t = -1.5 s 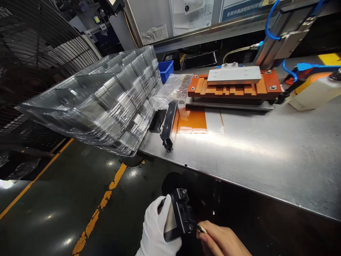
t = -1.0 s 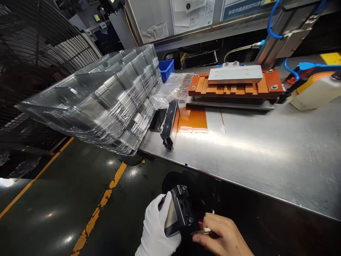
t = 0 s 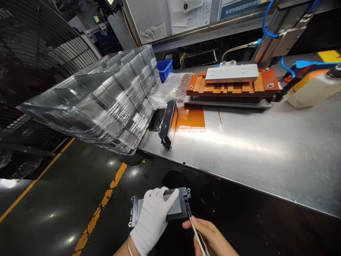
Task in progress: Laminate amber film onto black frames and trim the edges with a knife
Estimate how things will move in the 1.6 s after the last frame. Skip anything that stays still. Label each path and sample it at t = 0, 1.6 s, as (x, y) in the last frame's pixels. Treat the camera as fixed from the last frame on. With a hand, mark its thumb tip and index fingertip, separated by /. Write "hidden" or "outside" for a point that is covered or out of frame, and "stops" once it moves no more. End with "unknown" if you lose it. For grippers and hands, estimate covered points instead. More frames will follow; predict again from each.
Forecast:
utility knife: (198, 235) (203, 225)
right hand: (190, 212)/(183, 226) (196, 212)/(191, 221)

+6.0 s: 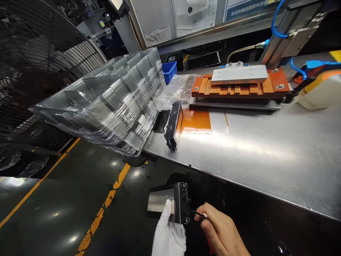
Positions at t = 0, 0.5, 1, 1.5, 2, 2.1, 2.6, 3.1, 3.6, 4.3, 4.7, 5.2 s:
black plastic frame housing: hidden (170, 201) (152, 202) (146, 212) (146, 211) (147, 206) (149, 206) (154, 198) (157, 197) (166, 196) stops
utility knife: (204, 215) (201, 222) (201, 215) (196, 222) (195, 214) (200, 204) (224, 206) (224, 202) (224, 204) (224, 205) (224, 208) (223, 210)
right hand: (203, 218)/(196, 222) (189, 222)/(201, 229) (197, 213)/(188, 210) (190, 211)/(183, 222) (192, 211)/(189, 226) (200, 206)/(191, 199) (192, 207)/(200, 208) (192, 211)/(204, 210) (193, 217)/(206, 214) (194, 230)/(209, 220) (194, 230)/(206, 218) (195, 231)/(208, 221)

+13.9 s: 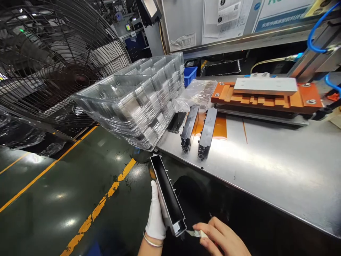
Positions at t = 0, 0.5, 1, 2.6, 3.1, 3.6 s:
black plastic frame housing: (167, 194) (165, 203) (177, 207) hidden (182, 219) (178, 221)
utility knife: hidden (204, 211) (200, 231) (215, 209) (193, 249) (215, 209)
left hand: (156, 181)/(169, 181) (157, 185)/(168, 186) (169, 188)/(181, 191) unknown

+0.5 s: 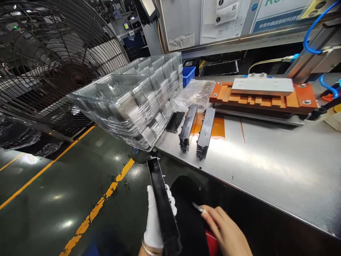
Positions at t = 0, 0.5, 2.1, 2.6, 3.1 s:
black plastic frame housing: (163, 205) (176, 208) hidden (181, 220) (177, 222)
utility knife: (202, 211) (198, 232) (214, 209) (192, 251) (213, 210)
left hand: (155, 187)/(167, 187) (167, 189)/(180, 191) unknown
right hand: (207, 219)/(201, 212) (199, 234)/(190, 229) (216, 204)/(209, 205) (195, 239)/(200, 254) (203, 218)/(199, 211)

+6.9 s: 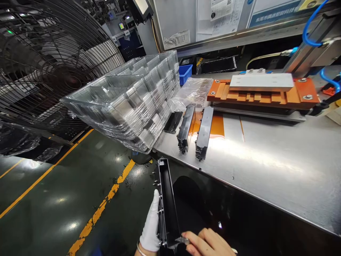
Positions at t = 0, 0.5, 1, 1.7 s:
black plastic frame housing: (167, 204) (162, 194) (159, 212) (191, 229)
left hand: (157, 196)/(164, 194) (153, 188)/(161, 185) (149, 209)/(161, 196) (192, 247)/(184, 208)

